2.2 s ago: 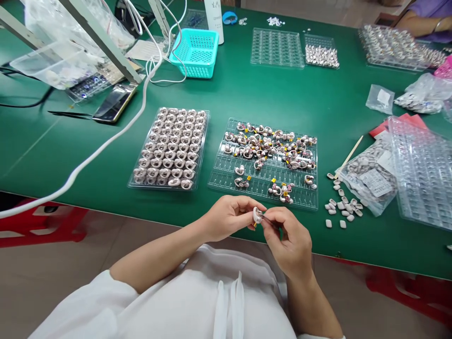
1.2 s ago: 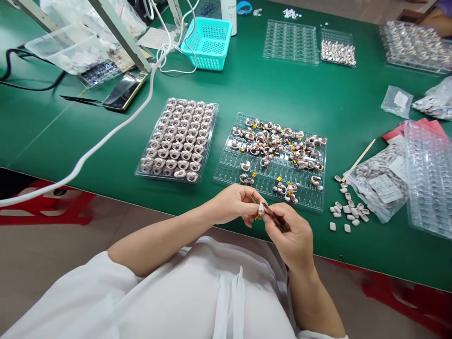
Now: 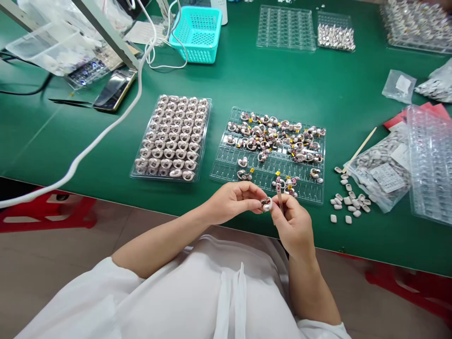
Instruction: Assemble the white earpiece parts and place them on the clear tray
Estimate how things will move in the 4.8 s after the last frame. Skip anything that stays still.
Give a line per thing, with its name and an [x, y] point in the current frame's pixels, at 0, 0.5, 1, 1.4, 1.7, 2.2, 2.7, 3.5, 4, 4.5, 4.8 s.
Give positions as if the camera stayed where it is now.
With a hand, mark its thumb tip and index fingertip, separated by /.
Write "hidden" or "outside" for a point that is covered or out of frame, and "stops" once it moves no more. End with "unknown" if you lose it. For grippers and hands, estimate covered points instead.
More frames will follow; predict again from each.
white earpiece: [267, 204] [264, 201] [261, 201] [259, 205] [259, 206] [260, 199] [261, 204] [254, 205] [253, 200] [259, 201] [259, 201]
metal tweezers: [280, 201] [275, 197] [271, 199] [269, 203] [270, 203] [272, 203] [265, 221] [280, 224] [311, 225] [307, 231] [304, 229]
left hand: [267, 206]/[266, 200] [261, 205]/[266, 201] [259, 207]/[262, 201] [257, 210]/[260, 209] [258, 214]/[259, 211] [262, 208]/[257, 202] [261, 201]/[260, 200] [260, 207]/[258, 207] [259, 198]/[258, 196] [264, 201]/[263, 197] [264, 201]/[262, 197]
right hand: [270, 204]/[269, 206] [268, 203]/[265, 205] [266, 202]/[263, 206] [263, 207]/[263, 214] [263, 208]/[264, 216] [265, 209]/[262, 212] [265, 215]/[261, 212] [271, 221]/[265, 211] [294, 219]/[289, 211] [284, 222]/[288, 214] [282, 220]/[285, 212]

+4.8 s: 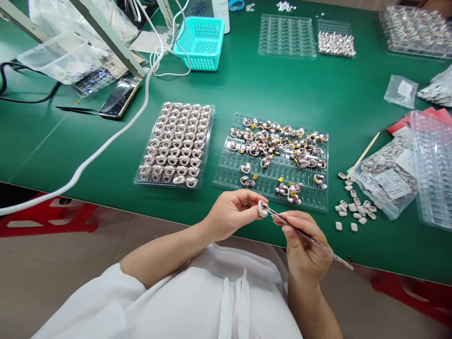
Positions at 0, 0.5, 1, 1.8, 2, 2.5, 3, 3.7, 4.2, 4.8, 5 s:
white earpiece: [263, 209] [262, 210] [261, 211] [265, 212] [268, 212] [268, 216] [267, 220] [269, 211] [267, 203] [270, 211] [268, 212]
metal tweezers: [310, 239] [308, 237] [320, 227] [286, 216] [293, 217] [291, 215] [289, 217] [299, 214] [318, 227] [289, 224] [292, 212]
left hand: [268, 209]/[266, 205] [270, 211]/[267, 206] [266, 212]/[266, 214] [270, 212]/[273, 207] [272, 213]/[276, 207] [274, 217]/[279, 209] [275, 221]/[278, 214] [278, 210]/[278, 207] [274, 201]/[275, 199] [270, 212]/[278, 205] [270, 211]/[277, 205]
right hand: [286, 228]/[289, 221] [284, 229]/[285, 224] [302, 222]/[291, 219] [266, 215]/[268, 213] [270, 215]/[272, 214] [270, 214]/[273, 218] [269, 219]/[274, 222] [277, 216]/[276, 213] [303, 224]/[293, 216] [277, 218]/[273, 217] [278, 216]/[274, 218]

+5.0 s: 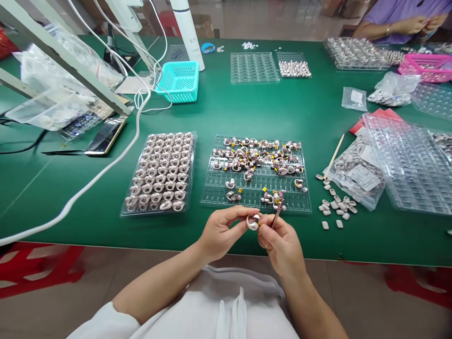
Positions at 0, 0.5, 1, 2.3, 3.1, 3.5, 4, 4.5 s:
white earpiece: [253, 222] [253, 222] [256, 222] [255, 232] [259, 232] [259, 233] [254, 236] [260, 233]
metal tweezers: [275, 218] [276, 220] [278, 218] [281, 229] [278, 223] [277, 225] [274, 229] [278, 225]
left hand: [253, 221]/[260, 214] [254, 222]/[259, 216] [254, 223]/[262, 215] [253, 230]/[262, 226] [255, 230]/[264, 224] [256, 231]/[265, 224] [253, 233]/[261, 230] [257, 235]/[261, 228]
right hand: [262, 225]/[260, 227] [259, 227]/[259, 227] [262, 225]/[261, 225] [264, 233]/[267, 229] [263, 230]/[263, 232] [262, 229]/[263, 232] [261, 237]/[263, 230] [263, 230]/[263, 228]

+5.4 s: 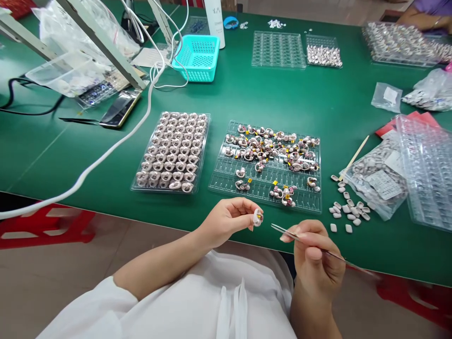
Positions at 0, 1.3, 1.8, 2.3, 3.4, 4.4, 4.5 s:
white earpiece: [258, 218] [262, 224] [259, 216] [265, 215] [266, 220] stops
metal tweezers: [318, 248] [302, 279] [386, 249] [344, 209] [295, 230] [295, 225] [293, 224]
left hand: [262, 219]/[260, 217] [266, 224]/[262, 223] [263, 219]/[260, 222] [269, 218]/[265, 219] [267, 219]/[269, 219] [264, 220]/[271, 215] [263, 220]/[271, 214]
right hand: [314, 250]/[302, 239] [275, 258]/[269, 249] [369, 241]/[354, 227] [343, 208]/[335, 207] [274, 228]/[274, 221] [271, 223]/[270, 215] [271, 221]/[269, 213]

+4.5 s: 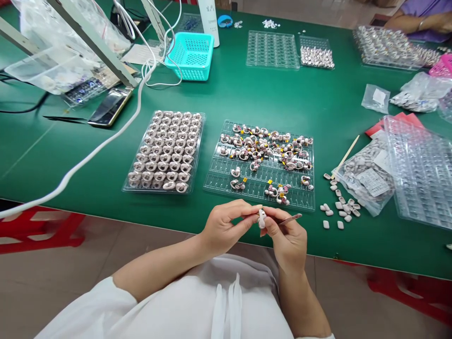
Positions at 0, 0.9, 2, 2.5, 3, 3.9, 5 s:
white earpiece: [261, 219] [262, 227] [269, 237] [261, 230] [242, 216] [154, 185] [155, 185]
metal tweezers: [287, 221] [277, 230] hidden [278, 242] [252, 229] [271, 227] [307, 166]
white earpiece: [306, 181] [306, 181] [306, 181] [306, 181] [306, 181] [306, 181] [300, 168]
left hand: [258, 218]/[266, 213] [257, 225]/[268, 221] [268, 253]/[279, 217] [259, 247]/[270, 217] [235, 225]/[235, 225] [143, 193]/[155, 191] [231, 194]/[237, 190]
right hand: [265, 220]/[263, 211] [264, 227]/[260, 218] [261, 235]/[258, 233] [258, 232]/[252, 230] [245, 221]/[237, 205] [264, 219]/[256, 210] [301, 167]/[299, 167]

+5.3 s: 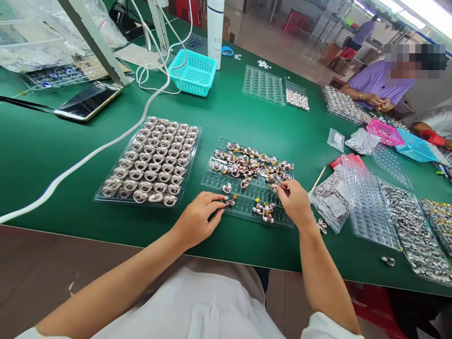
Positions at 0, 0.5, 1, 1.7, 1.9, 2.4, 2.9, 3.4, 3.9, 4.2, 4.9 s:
metal tweezers: [284, 187] [287, 198] [285, 200] [306, 193] [303, 189] [301, 185] [297, 190] [253, 175] [225, 162] [214, 165] [260, 216]
white earpiece: [275, 188] [274, 199] [271, 199] [287, 201] stops
white earpiece: [216, 166] [216, 166] [216, 166] [216, 166] [216, 166] [216, 166] [216, 166] [216, 166] [216, 166] [218, 167] [243, 229]
left hand: [220, 209]/[227, 208] [220, 209]/[226, 209] [221, 209]/[225, 209] [220, 211]/[225, 210] [219, 211]/[224, 210] [219, 211]/[225, 210] [220, 210]/[225, 211] [220, 211]/[225, 212] [220, 212]/[225, 212] [220, 212]/[226, 212] [232, 240]/[239, 226]
right hand: [279, 187]/[279, 190] [280, 196]/[281, 201] [279, 198]/[277, 200] [300, 195]/[297, 195] [297, 191]/[294, 192] [296, 187]/[293, 186] [288, 190]/[286, 190] [249, 177]/[249, 180] [224, 167]/[225, 172] [216, 170]/[217, 174] [249, 225]/[249, 231]

